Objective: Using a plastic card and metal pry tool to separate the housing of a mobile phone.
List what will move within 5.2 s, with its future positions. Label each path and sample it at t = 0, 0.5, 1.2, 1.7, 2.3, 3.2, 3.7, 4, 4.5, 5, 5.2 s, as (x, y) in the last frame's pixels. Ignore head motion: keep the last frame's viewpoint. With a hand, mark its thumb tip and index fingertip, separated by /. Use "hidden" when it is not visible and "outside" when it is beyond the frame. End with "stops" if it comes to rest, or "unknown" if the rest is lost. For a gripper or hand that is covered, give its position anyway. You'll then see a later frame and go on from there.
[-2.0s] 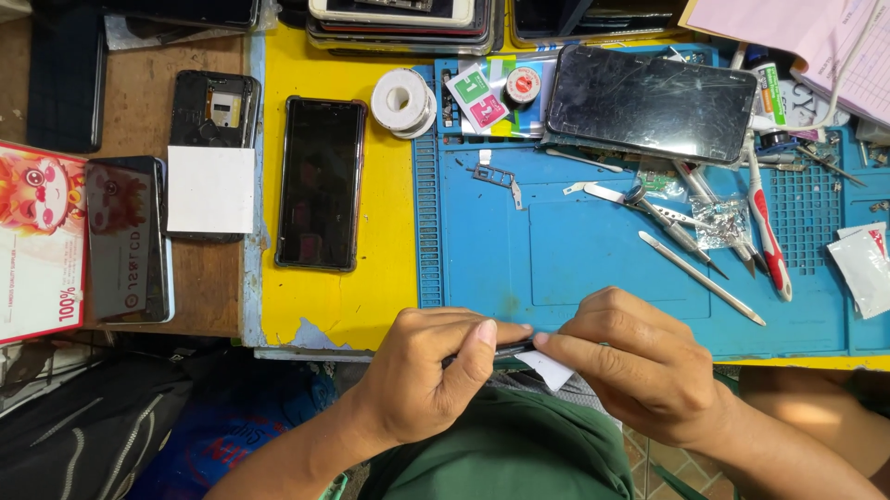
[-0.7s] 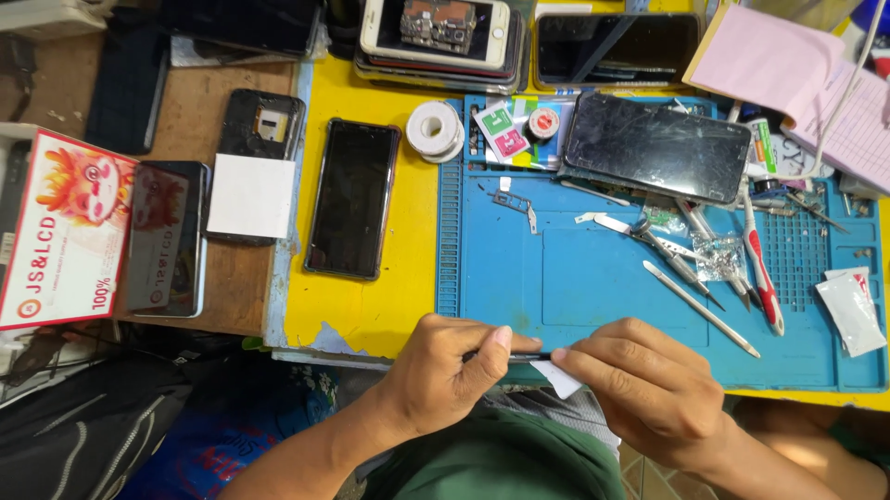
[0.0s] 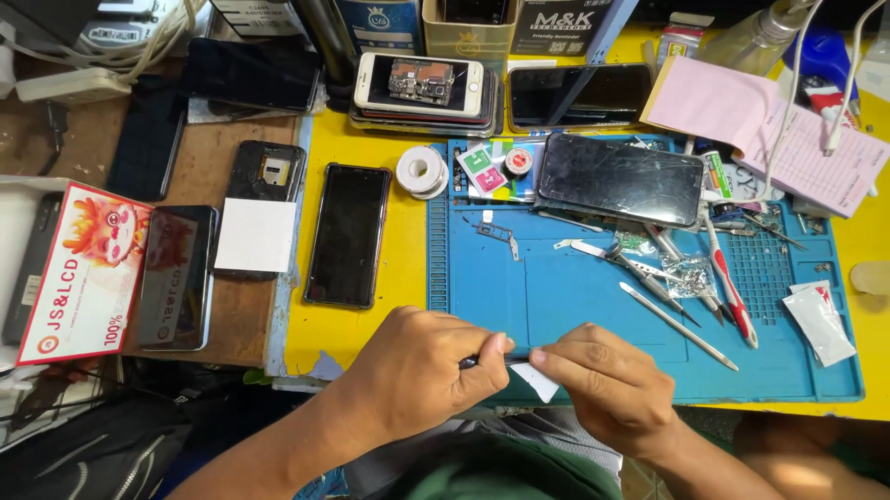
dark Samsung phone: (520, 357) (521, 360) (529, 361) (532, 355) (548, 358) (526, 354) (511, 337) (514, 345) (516, 359) stops
white printed plastic card: (540, 381) (541, 384) (547, 376) (551, 373) (568, 366) (550, 376) (580, 353) (553, 359) (548, 381) (555, 377) (555, 379)
left hand: (506, 343)/(484, 367) (507, 352)/(505, 363) (512, 346)/(494, 371) (515, 342)/(499, 365) (524, 335)/(474, 365) (500, 334)/(499, 347) (474, 310)/(470, 347) (480, 318)/(496, 340) (485, 335)/(505, 346) stops
right hand: (560, 362)/(537, 354) (555, 372)/(539, 363) (572, 366)/(550, 363) (567, 370)/(556, 355) (585, 361)/(571, 357) (566, 364)/(551, 355) (590, 349)/(593, 352) (571, 361)/(562, 356) (570, 364)/(550, 361) (567, 372)/(557, 359) (566, 371)/(545, 357)

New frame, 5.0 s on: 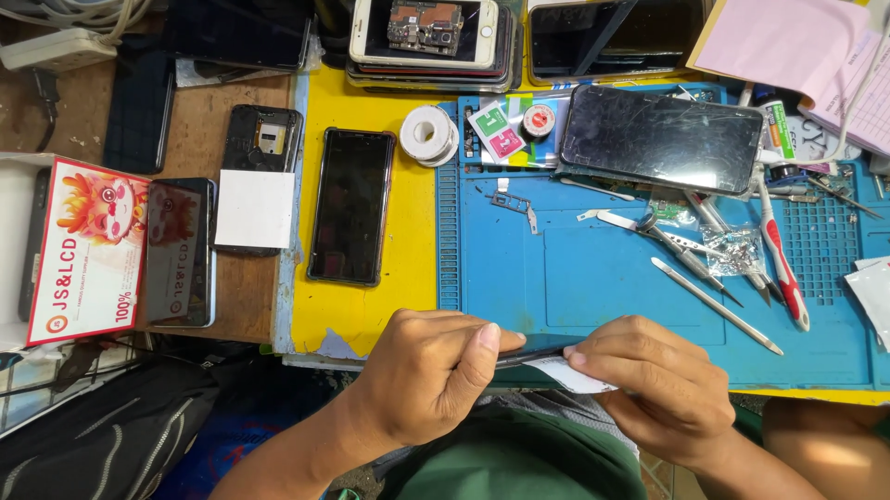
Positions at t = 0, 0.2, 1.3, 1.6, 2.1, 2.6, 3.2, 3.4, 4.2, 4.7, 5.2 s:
dark Samsung phone: (528, 353) (532, 351) (534, 353) (535, 352) (531, 349) (529, 350) (534, 348) (534, 348) (536, 348) (521, 340) (516, 336)
white printed plastic card: (572, 375) (571, 379) (579, 394) (575, 399) (571, 399) (571, 399) (578, 400) (576, 400) (577, 397) (567, 384) (557, 380)
left hand: (493, 334)/(519, 338) (498, 334)/(520, 338) (504, 336)/(524, 343) (502, 338)/(522, 342) (495, 337)/(521, 340) (486, 336)/(518, 337) (489, 336)/(518, 339) (493, 339)/(520, 342) (503, 329)/(526, 336) (492, 313)/(520, 327) (484, 304)/(513, 322)
right hand: (585, 370)/(575, 357) (584, 370)/(562, 353) (578, 385)/(554, 356) (577, 385)/(550, 359) (582, 379)/(549, 362) (576, 385)/(551, 360) (584, 400)/(555, 363) (581, 396)/(553, 362) (574, 384)/(555, 355) (565, 368)/(548, 340) (552, 363)/(545, 338)

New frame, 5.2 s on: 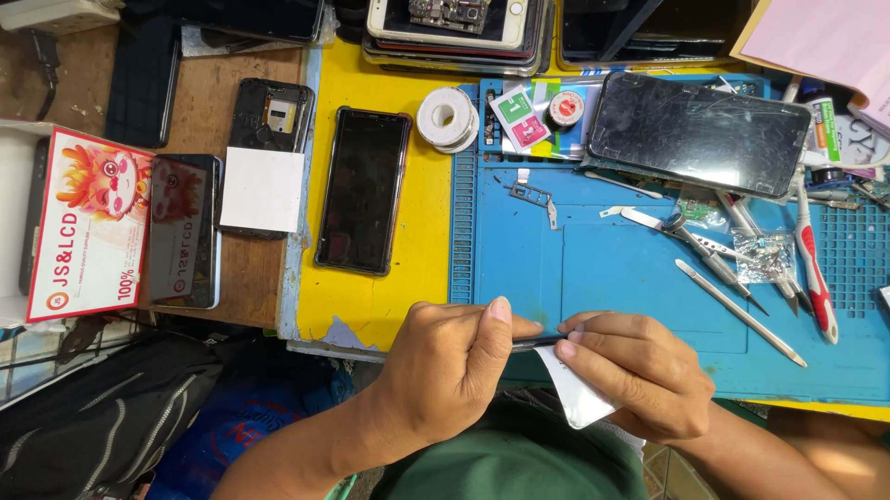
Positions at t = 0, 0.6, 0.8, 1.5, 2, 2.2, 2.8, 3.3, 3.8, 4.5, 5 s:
dark Samsung phone: (535, 340) (510, 323) (506, 326) (517, 323) (515, 297) (526, 283) (538, 282) (575, 285) (575, 337) (587, 345) (572, 345)
white printed plastic card: (577, 389) (556, 334) (556, 335) (589, 301) (619, 302) (627, 294) (623, 310) (682, 313) (660, 404) (631, 400) (636, 415)
left hand: (506, 308)/(532, 325) (496, 311)/(524, 305) (488, 299)/(520, 308) (474, 264)/(512, 291) (438, 246)/(498, 263) (440, 254)/(502, 250) (454, 258)/(500, 241) (486, 279)/(527, 261) (571, 364)/(564, 344) (622, 409)/(566, 372) (625, 422)/(575, 375)
right hand: (572, 371)/(566, 344) (568, 331)/(538, 309) (574, 319)/(535, 311) (607, 315)/(585, 287) (609, 317)/(590, 336) (625, 311)/(611, 344) (599, 322)/(593, 312) (632, 318)/(631, 308) (614, 371)/(627, 364) (628, 395)/(629, 366) (633, 418)/(632, 373)

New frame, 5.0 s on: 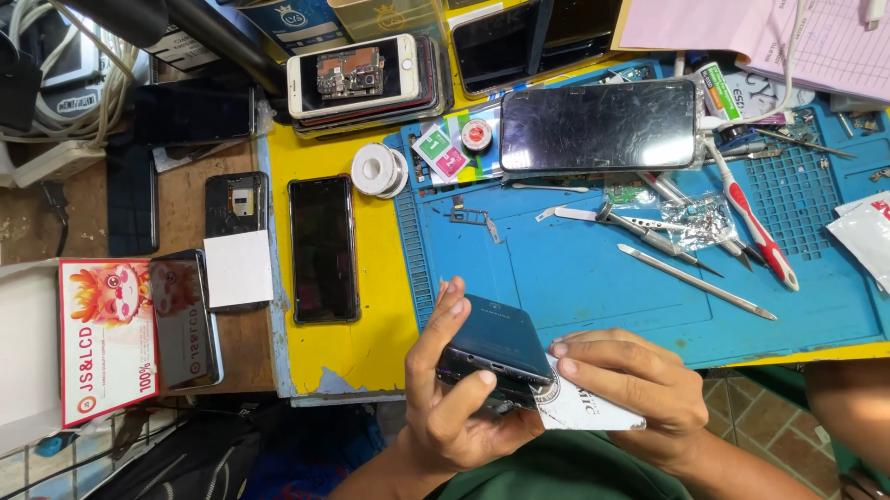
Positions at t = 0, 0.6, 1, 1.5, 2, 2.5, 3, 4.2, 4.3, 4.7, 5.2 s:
dark Samsung phone: (495, 350) (500, 338) (503, 321) (502, 317) (501, 342) (512, 312) (518, 288) (523, 272) (523, 273) (522, 284) (518, 320)
white printed plastic card: (581, 403) (593, 382) (611, 350) (655, 280) (632, 355) (703, 223) (765, 205) stops
flat metal pry tool: (697, 282) (697, 282) (697, 282) (697, 282) (697, 282) (697, 282) (689, 279) (627, 340) (637, 344) (704, 319) (697, 379)
left hand: (545, 412)/(484, 379) (547, 381)/(489, 355) (547, 334)/(498, 327) (546, 322)/(497, 324) (536, 367)/(493, 370) (556, 323)/(507, 321) (561, 300)/(509, 298) (564, 283)/(514, 287) (564, 283)/(514, 287) (559, 292)/(512, 293) (568, 321)/(516, 313)
right hand: (573, 407)/(564, 364) (565, 379)/(561, 349) (589, 339)/(584, 326) (639, 291)/(661, 278) (619, 353)/(628, 333) (688, 233)/(750, 186) (697, 299)/(702, 272) (649, 416)/(650, 378) (652, 398)/(658, 373) (672, 321)/(692, 319) (655, 376)/(629, 369)

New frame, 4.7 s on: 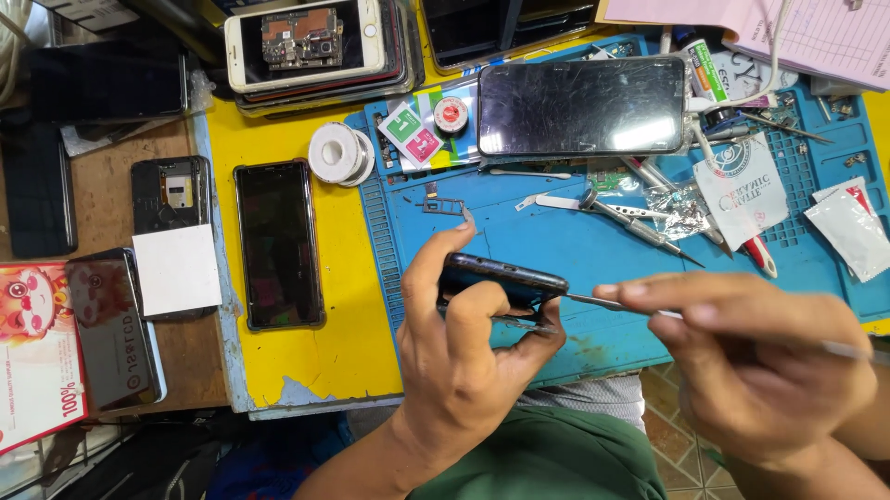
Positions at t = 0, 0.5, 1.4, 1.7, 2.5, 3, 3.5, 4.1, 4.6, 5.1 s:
dark Samsung phone: (503, 286) (501, 327) (493, 343) (492, 347) (491, 353) (498, 355) (496, 354) (500, 346) (496, 344) (489, 345)
flat metal pry tool: (702, 322) (716, 395) (649, 431) (642, 399) (589, 408) (568, 381) (569, 383) (564, 365) (566, 361) (552, 373)
left hand: (544, 293)/(494, 298) (554, 325)/(499, 321) (550, 371)/(487, 353) (554, 360)/(478, 354) (556, 373)/(463, 362) (558, 369)/(476, 365) (557, 372)/(472, 370) (558, 359)/(476, 350) (553, 353)/(479, 352) (531, 357)/(469, 363)
right hand: (665, 323)/(690, 322) (651, 386)/(624, 379) (593, 412)/(566, 394) (576, 394)/(599, 386) (625, 451)/(569, 399) (575, 395)/(561, 354) (606, 421)/(561, 369) (584, 390)/(559, 347) (585, 388)/(557, 343) (572, 402)/(546, 354)

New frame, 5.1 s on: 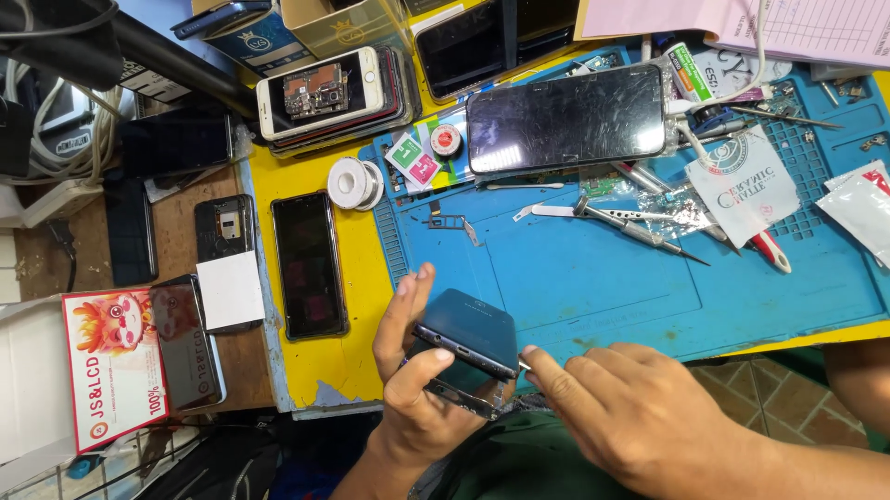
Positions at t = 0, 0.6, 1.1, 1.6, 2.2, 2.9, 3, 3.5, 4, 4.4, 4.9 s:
dark Samsung phone: (467, 342) (468, 339) (457, 344) (473, 317) (470, 326) (463, 324) (467, 326) (463, 329) (466, 328) stops
flat metal pry tool: (527, 367) hidden hidden (515, 331) (515, 328) (512, 343) (513, 355) (514, 335) (513, 347) (506, 350) (512, 359)
left hand: (512, 353)/(443, 357) (519, 359)/(452, 340) (502, 363)/(443, 347) (515, 337)/(441, 326) (496, 359)/(429, 345) (487, 358)/(420, 337) (491, 359)/(425, 338) (485, 367)/(423, 345) (497, 357)/(433, 340) (496, 352)/(427, 336) (506, 363)/(435, 343)
right hand: (559, 396)/(532, 351) (599, 384)/(563, 338) (560, 366)/(569, 363) (547, 366)/(525, 330) (533, 357)/(525, 329) (521, 364)/(528, 344) (526, 374)/(530, 347) (532, 359)/(526, 332) (552, 368)/(525, 343) (540, 371)/(519, 342) (545, 380)/(525, 350)

